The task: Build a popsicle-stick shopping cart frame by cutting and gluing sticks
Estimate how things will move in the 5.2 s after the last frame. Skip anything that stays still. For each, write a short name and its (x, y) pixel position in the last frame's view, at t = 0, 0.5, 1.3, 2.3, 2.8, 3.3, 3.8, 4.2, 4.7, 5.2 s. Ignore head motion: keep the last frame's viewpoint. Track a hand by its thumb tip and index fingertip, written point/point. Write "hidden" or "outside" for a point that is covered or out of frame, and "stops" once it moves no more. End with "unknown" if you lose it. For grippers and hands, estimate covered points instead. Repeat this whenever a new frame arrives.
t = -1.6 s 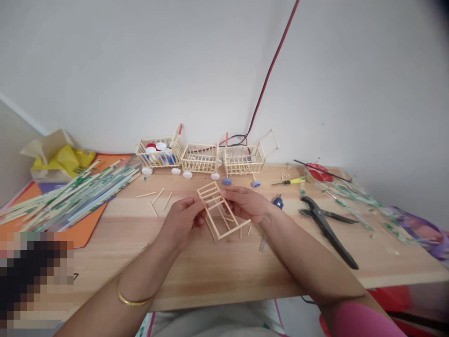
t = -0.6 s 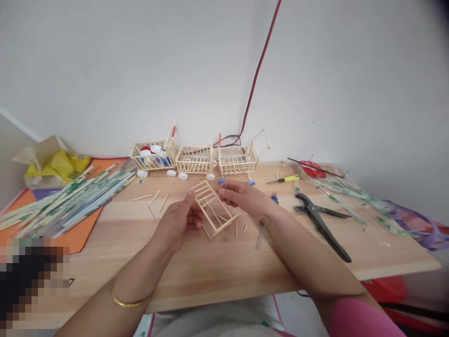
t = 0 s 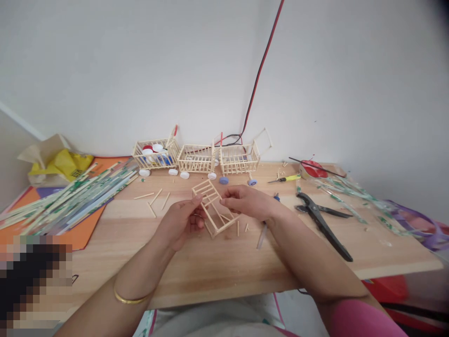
left hand: (205, 197)/(205, 209) (218, 204)/(212, 211) (218, 204)/(211, 212) (203, 209)/(202, 216) (205, 209)/(204, 216) (206, 211)/(203, 215) (204, 211)/(201, 216) (202, 207)/(199, 214) (170, 183)/(170, 181) (161, 178)/(159, 202)
right hand: (221, 203)/(226, 208) (218, 213)/(220, 217) (217, 214)/(221, 218) (222, 205)/(220, 204) (211, 209)/(210, 213) (210, 208)/(211, 213) (214, 208)/(210, 202) (233, 197)/(235, 203) (242, 186)/(242, 190) (243, 186)/(243, 191)

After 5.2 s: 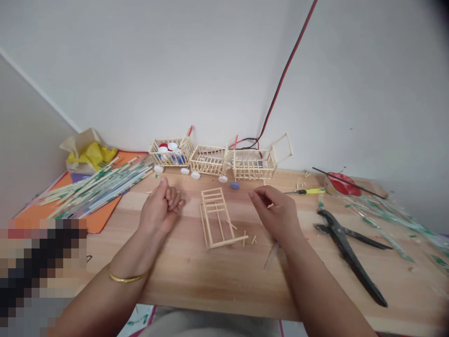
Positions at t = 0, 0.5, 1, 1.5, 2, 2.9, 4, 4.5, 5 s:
unfinished wooden stick cart frame: (218, 219) (218, 219) (218, 221) (223, 207) (230, 205) (230, 208) (224, 214) (223, 216) (220, 209)
left hand: (170, 177)/(166, 200) (198, 199)/(195, 188) (203, 207)/(205, 204) (199, 205)/(199, 203) (205, 218)/(209, 217) (208, 224)/(212, 221) (199, 213)/(204, 210) (199, 212)/(206, 207) (199, 206)/(207, 198)
right hand: (253, 194)/(253, 200) (249, 244)/(240, 222) (236, 253)/(231, 244) (248, 224)/(246, 216) (256, 216)/(256, 213) (254, 217)/(254, 214) (246, 235)/(244, 226) (246, 240)/(243, 231) (230, 234)/(223, 235)

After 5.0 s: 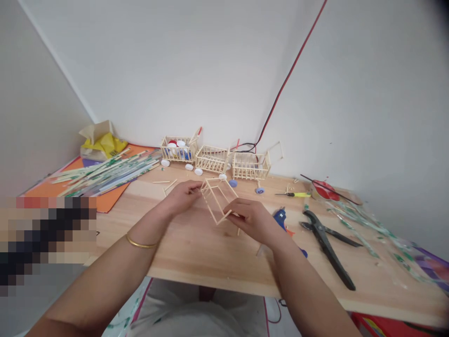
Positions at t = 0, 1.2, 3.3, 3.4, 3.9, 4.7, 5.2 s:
unfinished wooden stick cart frame: (220, 199) (218, 198) (218, 194) (219, 192) (221, 188) (218, 190) (217, 189)
left hand: (202, 195)/(209, 190) (199, 199)/(198, 197) unknown
right hand: (229, 216)/(223, 218) (226, 212)/(222, 211) (228, 206)/(224, 206) (234, 202)/(230, 200) (245, 194)/(238, 190) (245, 201)/(235, 193) (243, 202)/(235, 194)

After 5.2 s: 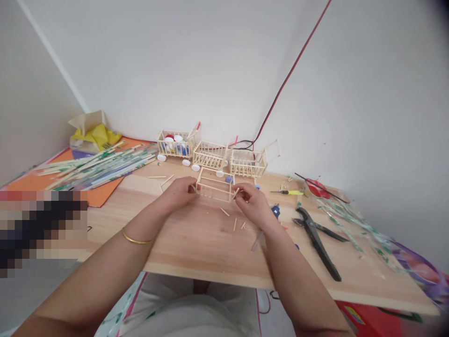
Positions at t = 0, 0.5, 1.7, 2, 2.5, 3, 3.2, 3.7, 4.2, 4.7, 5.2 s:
left hand: (195, 195)/(198, 193) (197, 196)/(197, 195) (198, 197)/(197, 199) (198, 197)/(198, 198) (198, 196)/(197, 199) (196, 197)/(198, 199) (195, 198)/(197, 199) (196, 200)/(199, 198) (196, 198)/(198, 199) (199, 195)/(198, 189) (204, 188)/(204, 177)
right hand: (240, 198)/(232, 190) (239, 200)/(231, 191) (236, 204)/(228, 194) (236, 203)/(228, 195) (237, 205)/(228, 196) (231, 203)/(229, 203) (231, 203)/(229, 203) (231, 204)/(229, 203) (231, 203)/(229, 203) (231, 199)/(231, 200) (237, 191)/(236, 195)

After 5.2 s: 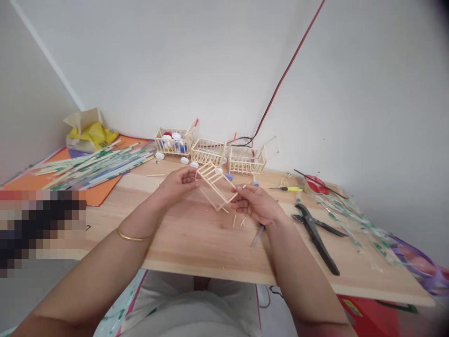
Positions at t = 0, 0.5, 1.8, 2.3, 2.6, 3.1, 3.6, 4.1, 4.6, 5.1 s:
short wooden stick: hidden hidden (226, 174) (220, 177) (218, 180) (218, 180) (217, 181) (218, 181) (218, 180) (234, 189)
left hand: (203, 185)/(202, 175) (180, 164)/(181, 168) (218, 179)/(218, 180) (203, 176)/(201, 182) (210, 184)/(207, 189) (213, 183)/(208, 189) (214, 183)/(209, 189) (215, 183)/(208, 188) (214, 183)/(208, 190) (229, 196)/(232, 195)
right hand: (236, 188)/(235, 192) (234, 193)/(231, 192) (244, 181)/(238, 172) (230, 174)/(226, 176) (228, 176)/(224, 177) (227, 177)/(223, 179) (228, 179)/(223, 180) (229, 181)/(223, 181) (231, 182)/(227, 182) (248, 193)/(242, 196)

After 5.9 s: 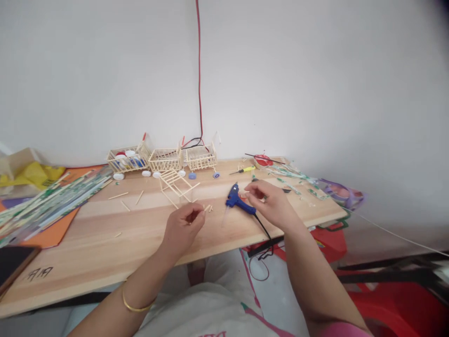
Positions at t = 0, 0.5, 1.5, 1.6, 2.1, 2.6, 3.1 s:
short wooden stick: (206, 209) (210, 216) (213, 210) (213, 210) (213, 214) (215, 211) (216, 205)
black cutting pliers: (258, 183) (266, 192) (231, 220) (230, 220) (227, 223) (227, 219) (228, 212)
left hand: (205, 214)/(205, 219) (208, 220)/(208, 224) (212, 214)/(211, 217) (213, 215)/(212, 220) (212, 218)/(214, 221) (210, 215)/(213, 222) (212, 211)/(215, 217)
right hand: (250, 196)/(247, 194) (270, 200)/(275, 191) (241, 241)/(236, 215) (236, 245)/(233, 215) (232, 240)/(231, 220) (232, 232)/(235, 224) (229, 224)/(237, 213)

